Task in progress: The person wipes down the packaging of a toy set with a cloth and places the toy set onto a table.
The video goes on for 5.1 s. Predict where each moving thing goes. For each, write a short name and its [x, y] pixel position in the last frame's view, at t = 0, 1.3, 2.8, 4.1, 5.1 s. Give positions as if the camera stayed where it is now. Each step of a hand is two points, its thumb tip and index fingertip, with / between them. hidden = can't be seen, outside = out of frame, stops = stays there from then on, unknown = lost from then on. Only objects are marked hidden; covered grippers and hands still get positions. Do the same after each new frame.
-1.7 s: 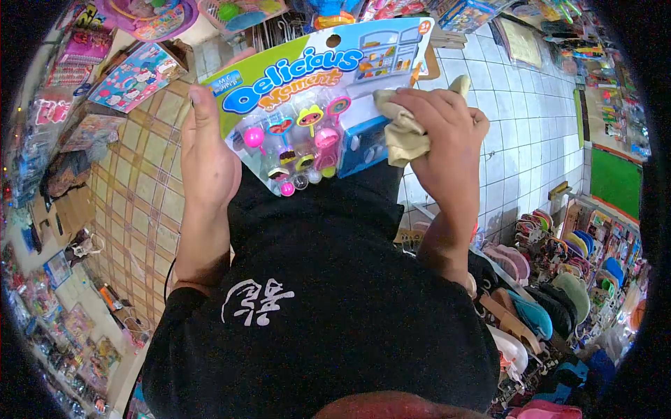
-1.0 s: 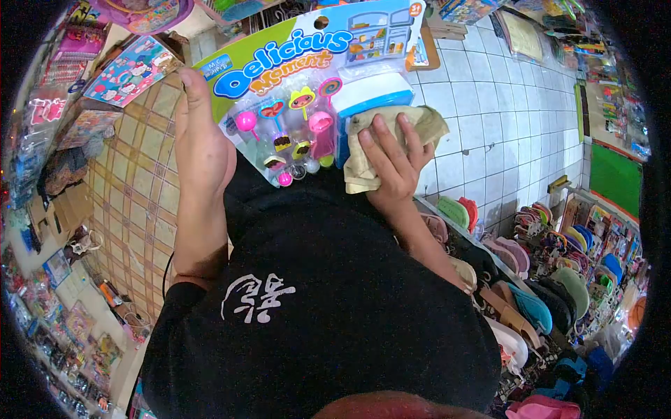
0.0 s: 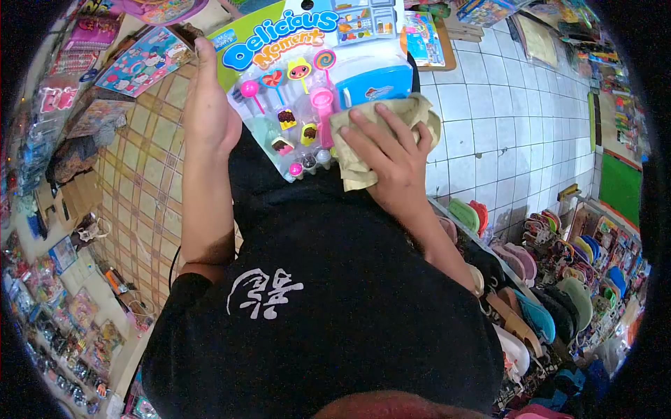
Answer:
pale yellow cloth: [377, 138] [304, 112] [314, 164] [384, 75] [340, 78]
left hand: [199, 40]/[240, 31] [195, 44]/[238, 36] [203, 39]/[242, 32] [195, 72]/[247, 50] [187, 70]/[239, 46]
right hand: [356, 156]/[345, 131] [293, 134]/[260, 116] [307, 180]/[282, 166] [367, 84]/[359, 38] [316, 101]/[292, 69]

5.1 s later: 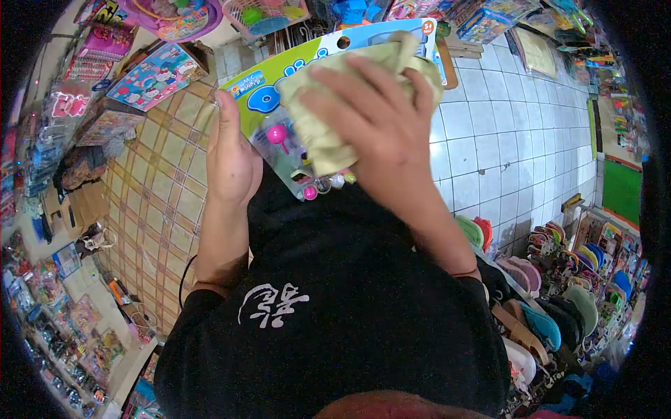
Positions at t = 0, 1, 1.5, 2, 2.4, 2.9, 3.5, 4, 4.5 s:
Delicious Moment toy fridge set package: [333, 107] [342, 106] [351, 112] [379, 131] [369, 126] [355, 119] [379, 113] [392, 107] [387, 101]
pale yellow cloth: [351, 103] [398, 94] [411, 106] [449, 134] [438, 137] [451, 133] [437, 151] [458, 140] [457, 136]
left hand: [211, 90]/[257, 69] [222, 91]/[267, 72] [229, 106]/[276, 80] [270, 150]/[326, 104] [244, 131]/[302, 96] [231, 117]/[287, 86] [253, 101]/[304, 79] [270, 88]/[309, 61] [335, 115]/[329, 79]
right hand: [330, 123]/[309, 94] [375, 98]/[371, 59] [389, 97]/[388, 68] [428, 133]/[429, 100] [418, 130]/[423, 93] [439, 135]/[438, 112] [424, 153]/[419, 132] [443, 144]/[442, 118] [441, 145]/[444, 110]

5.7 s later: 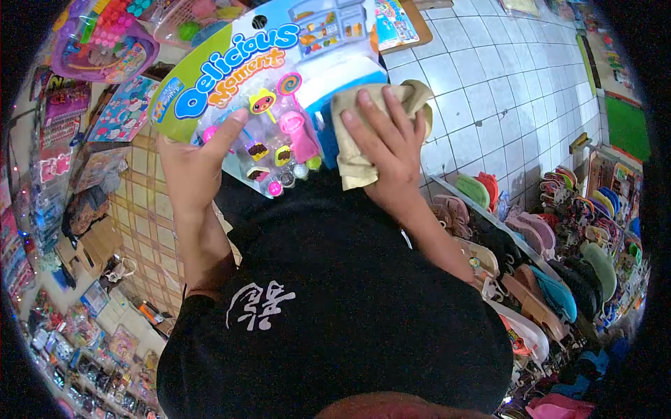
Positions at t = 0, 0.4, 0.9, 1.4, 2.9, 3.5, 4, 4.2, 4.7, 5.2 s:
Delicious Moment toy fridge set package: [281, 98] [276, 97] [272, 101] [272, 103] [262, 109] [255, 108] [259, 94] [279, 87] [351, 82] [375, 83]
pale yellow cloth: [372, 131] [385, 143] [370, 156] [395, 146] [357, 154] [238, 145] [291, 186] [359, 145] [384, 152] [432, 137]
left hand: [240, 110]/[220, 82] [232, 108]/[212, 78] [227, 108]/[203, 75] [227, 109]/[202, 77] [218, 106]/[203, 84] [165, 109]/[203, 87] [179, 94]/[202, 78] [192, 74]/[214, 58] [285, 46]/[299, 39] [313, 41]/[324, 34]
right hand: [342, 152]/[340, 115] [363, 159]/[356, 129] [357, 177]/[344, 154] [373, 156]/[375, 125] [344, 162]/[326, 133] [226, 173]/[194, 154] [297, 216]/[263, 210] [341, 179]/[315, 143] [374, 170]/[346, 145] [416, 151]/[405, 121]

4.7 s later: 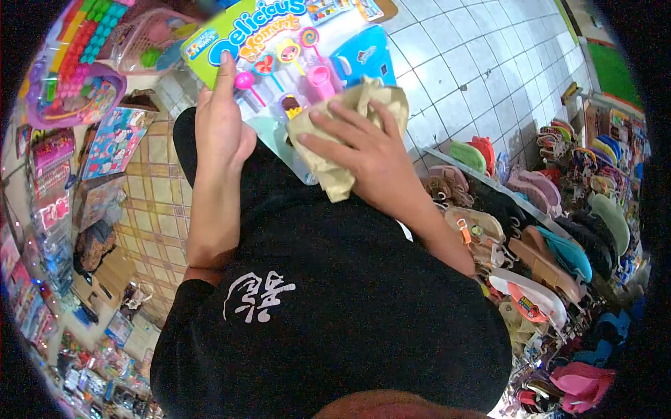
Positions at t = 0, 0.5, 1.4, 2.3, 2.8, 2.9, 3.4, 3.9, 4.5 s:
Delicious Moment toy fridge set package: [299, 71] [322, 67] [328, 60] [307, 70] [287, 80] [274, 83] [255, 87] [242, 92] [239, 96]
pale yellow cloth: [346, 134] [386, 108] [384, 88] [414, 83] [323, 116] [322, 136] [244, 125] [253, 191] [210, 155]
left hand: [224, 55]/[240, 43] [246, 43]/[261, 32] [256, 30]/[268, 28] [231, 36]/[255, 34] [209, 56]/[232, 44] [196, 67]/[220, 53] [172, 75]/[194, 62] [165, 90]/[186, 73] [170, 103]/[190, 87]
right hand: [341, 154]/[304, 136] [373, 126]/[351, 98] [360, 111]/[357, 78] [393, 98]/[399, 55] [313, 137]/[279, 122] [319, 156]/[282, 145] [241, 146]/[201, 148] [260, 204]/[225, 207] [216, 194]/[177, 194]

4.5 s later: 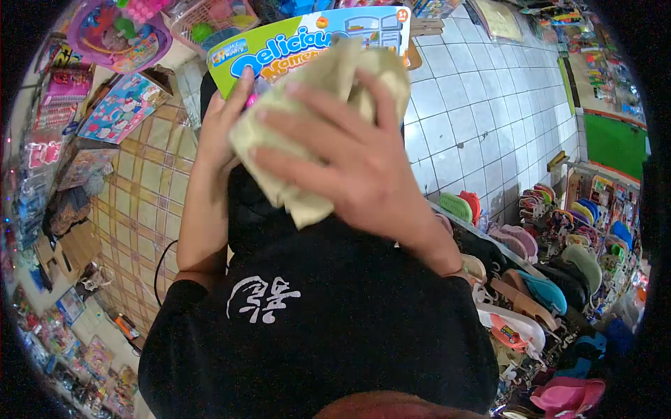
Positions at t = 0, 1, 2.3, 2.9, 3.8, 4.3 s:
Delicious Moment toy fridge set package: [312, 94] [319, 91] [327, 84] [374, 89] [405, 53] [380, 53]
pale yellow cloth: [315, 128] [438, 98] [487, 109] [433, 132] [422, 97] [386, 91]
left hand: [248, 72]/[266, 68] [233, 80]/[246, 66] [214, 58]/[237, 48] [336, 23]/[349, 39] [392, 33]/[382, 29] [369, 42]/[354, 33]
right hand: [299, 167]/[265, 151] [440, 88]/[433, 71] [484, 103]/[490, 90] [438, 102]/[420, 103] [436, 82]/[426, 81] [400, 79]/[392, 79]

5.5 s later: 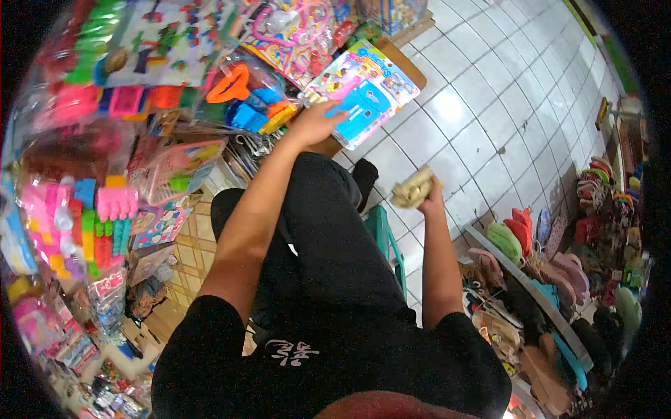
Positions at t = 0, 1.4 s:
Delicious Moment toy fridge set package: [356, 94] [357, 124]
pale yellow cloth: [412, 190] [312, 167]
left hand: [347, 115]/[339, 103] [124, 297]/[115, 249]
right hand: [432, 172]/[418, 170] [310, 157]/[304, 150]

